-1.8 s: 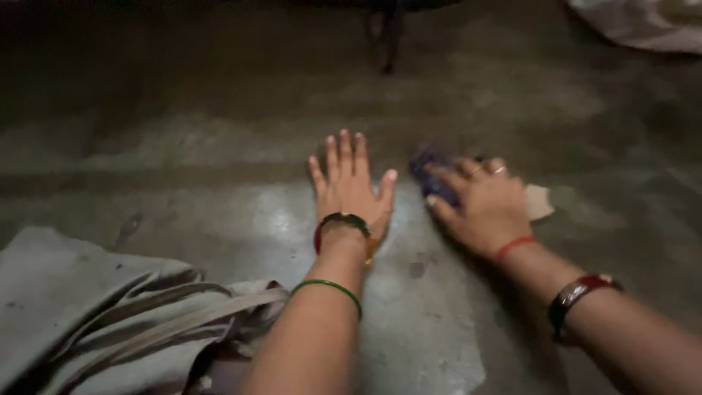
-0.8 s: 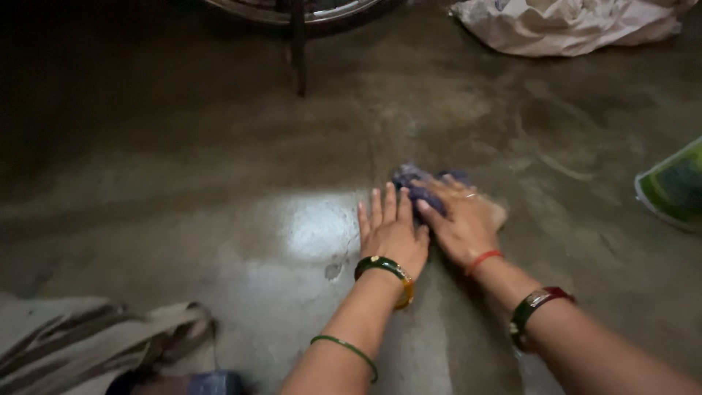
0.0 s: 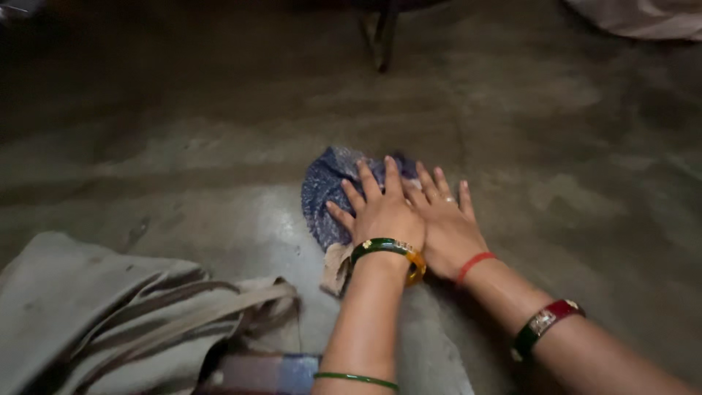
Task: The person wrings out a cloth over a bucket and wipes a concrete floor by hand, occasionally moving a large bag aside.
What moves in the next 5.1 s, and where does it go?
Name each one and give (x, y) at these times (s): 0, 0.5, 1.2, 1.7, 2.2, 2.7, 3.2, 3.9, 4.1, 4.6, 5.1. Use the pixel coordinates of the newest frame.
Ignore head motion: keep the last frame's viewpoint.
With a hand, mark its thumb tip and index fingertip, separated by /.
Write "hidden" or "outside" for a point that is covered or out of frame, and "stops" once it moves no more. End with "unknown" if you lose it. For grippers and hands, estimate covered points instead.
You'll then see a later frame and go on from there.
blue and maroon patterned cloth: (349, 203) (352, 190) (409, 160) (419, 153) (544, 222) (638, 138) (641, 144) (581, 254) (554, 227) (482, 150) (470, 198)
left hand: (408, 199)/(384, 157) (400, 196)/(386, 165) (431, 181)/(395, 162) (447, 191)/(409, 158) (525, 284)/(526, 229) (618, 174)/(628, 137) (611, 182)/(620, 146) (537, 317)/(532, 254) (525, 286)/(519, 225) (461, 197)/(452, 152) (452, 251)/(435, 199)
right hand: (405, 228)/(399, 179) (410, 204)/(411, 172) (398, 194)/(416, 146) (407, 176)/(416, 140) (526, 248)/(534, 199) (619, 158)/(644, 137) (611, 167)/(638, 146) (531, 278)/(536, 228) (513, 250)/(523, 205) (455, 172)/(470, 140) (457, 217)/(466, 189)

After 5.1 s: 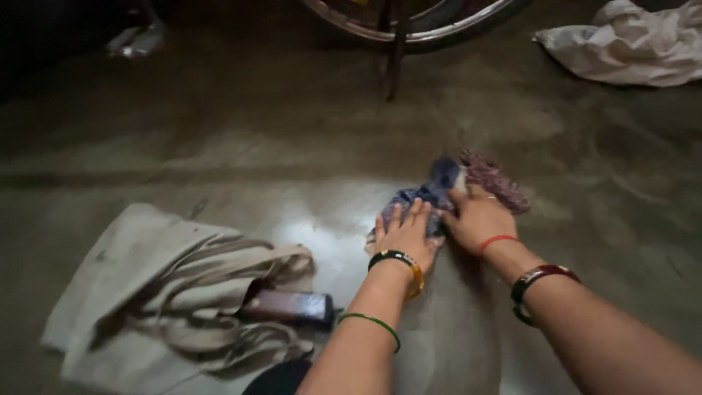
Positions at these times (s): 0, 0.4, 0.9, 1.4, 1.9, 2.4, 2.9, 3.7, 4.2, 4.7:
blue and maroon patterned cloth: (441, 195) (451, 206) stops
grey canvas bag with straps: (165, 302) (165, 302) (169, 301) (272, 204) (271, 192) (260, 199) (272, 188) (270, 194) (283, 196) (266, 188)
long brown block with blue end: (287, 306) (287, 306) (338, 249) (383, 198) (381, 181) (374, 196) hidden hidden hidden hidden
left hand: (434, 240)/(422, 200) (314, 231)/(276, 203) (292, 228)/(289, 222) (361, 186)/(357, 148) (333, 195)/(313, 159) (324, 153)/(320, 137) (311, 120)/(306, 101) (309, 176)/(228, 171) (286, 213)/(261, 240) (245, 170)/(260, 173)
right hand: (440, 215)/(449, 193) (343, 271)/(346, 211) (287, 274)/(301, 254) (376, 212)/(400, 182) (384, 200)/(407, 179) (365, 212)/(373, 188) (372, 128)/(366, 133) (335, 170)/(365, 120) (334, 171)/(359, 163) (342, 196)/(336, 157)

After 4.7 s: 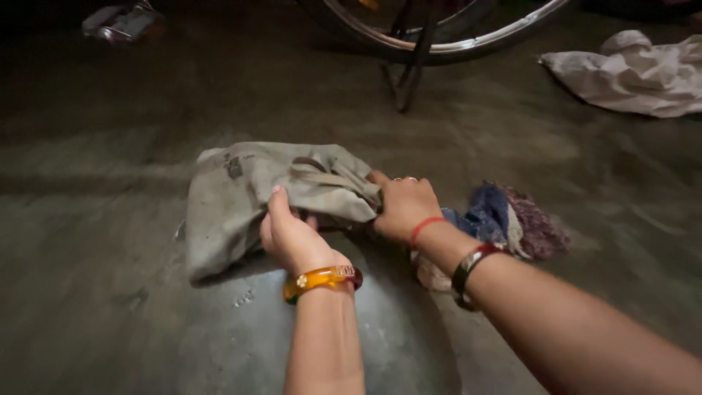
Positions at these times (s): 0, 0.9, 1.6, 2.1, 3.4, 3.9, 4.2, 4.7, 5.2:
blue and maroon patterned cloth: (494, 225) (494, 225) (494, 225) (494, 225) (494, 225) (494, 225) (494, 225) (519, 227) (570, 162)
grey canvas bag with straps: (274, 203) (303, 161) (516, 198) (628, 205) (618, 112) (637, 111) (648, 114) stops
left hand: (275, 186)/(288, 191) (279, 154)/(301, 133) (610, 187)/(558, 149) (689, 148)/(628, 131) (616, 198)/(599, 151) (609, 203)/(592, 159) (609, 200)/(587, 155) (555, 203)/(538, 161) (513, 158)/(502, 152)
right hand: (376, 221)/(368, 175) (415, 178)/(431, 169) (634, 274)/(630, 258) outside/(696, 251) (670, 174)/(695, 140) outside (655, 152)/outside (568, 211)/(567, 196) outside

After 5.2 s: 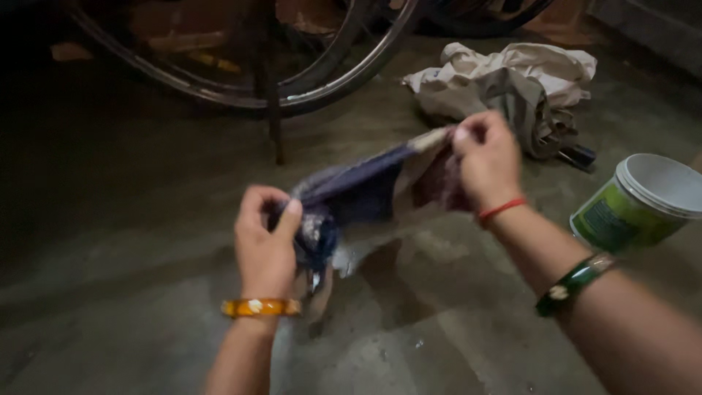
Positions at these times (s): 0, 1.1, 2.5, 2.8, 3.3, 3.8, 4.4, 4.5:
blue and maroon patterned cloth: (367, 192) (342, 178) (354, 250) (352, 231) (358, 238) (350, 192) (331, 234) (319, 253)
left hand: (300, 208)/(290, 204) (326, 192)/(324, 171) (340, 274)/(333, 238) (333, 267)/(325, 232) (323, 267)/(318, 231) (329, 198)/(326, 177) (305, 261)/(301, 224) (300, 290)/(292, 242)
right hand: (457, 137)/(460, 135) (331, 198)/(332, 174) (344, 283)/(341, 240) (338, 276)/(337, 239) (329, 268)/(334, 232) (336, 200)/(335, 178) (311, 245)/(314, 217) (303, 263)/(305, 233)

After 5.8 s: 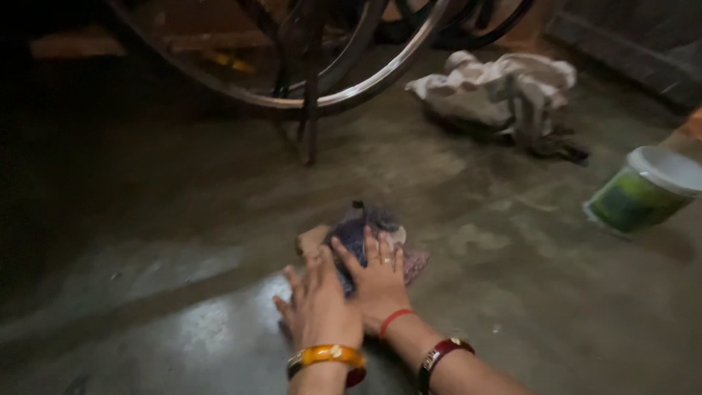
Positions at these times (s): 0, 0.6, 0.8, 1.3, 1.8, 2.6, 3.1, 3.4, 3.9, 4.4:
blue and maroon patterned cloth: (360, 244) (320, 234) (304, 232) (263, 231) (261, 214) (208, 236) (226, 212) (170, 259) (248, 201) (279, 191)
left hand: (338, 304)/(317, 249) (301, 289)/(287, 246) (272, 261)/(245, 221) (251, 234)/(214, 210) (245, 234)/(218, 209) (214, 233)/(183, 209) (208, 228)/(183, 204) (208, 229)/(184, 200) (231, 229)/(206, 199) (247, 170)/(214, 134)
right hand: (331, 288)/(337, 234) (306, 273)/(302, 229) (308, 243)/(320, 204) (254, 256)/(263, 213) (260, 229)/(285, 196) (228, 249)/(233, 229) (221, 225)/(229, 193) (198, 267)/(195, 233) (250, 223)/(255, 181) (273, 195)/(279, 172)

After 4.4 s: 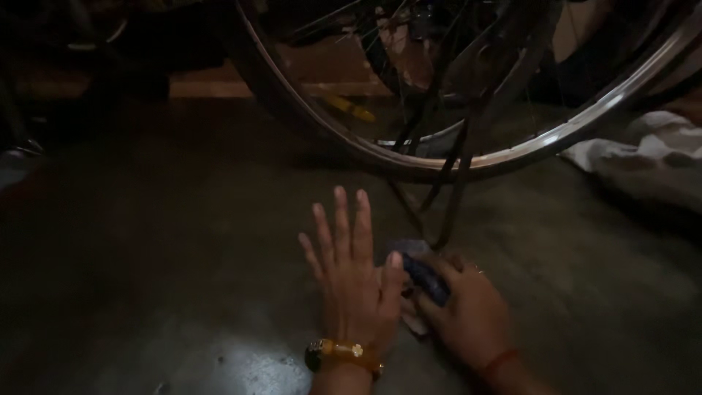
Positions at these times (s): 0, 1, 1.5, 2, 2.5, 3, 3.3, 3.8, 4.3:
blue and maroon patterned cloth: (419, 280) (402, 186) (455, 227) (458, 154) (527, 267) (572, 177) (478, 225) (521, 257) (462, 248)
left hand: (395, 251)/(358, 195) (431, 268)/(404, 203) (441, 267)/(425, 200) (452, 263)/(438, 194) (456, 270)/(441, 199) (463, 279)/(459, 209) (469, 278)/(462, 208) (465, 274)/(452, 204) (453, 258)/(435, 213)
right hand: (411, 284)/(421, 251) (391, 210)/(388, 191) (465, 267)/(437, 236) (445, 184)/(459, 156) (516, 282)/(525, 251) (568, 165)/(600, 148) (439, 210)/(440, 195) (542, 261)/(556, 229) (451, 300)/(448, 260)

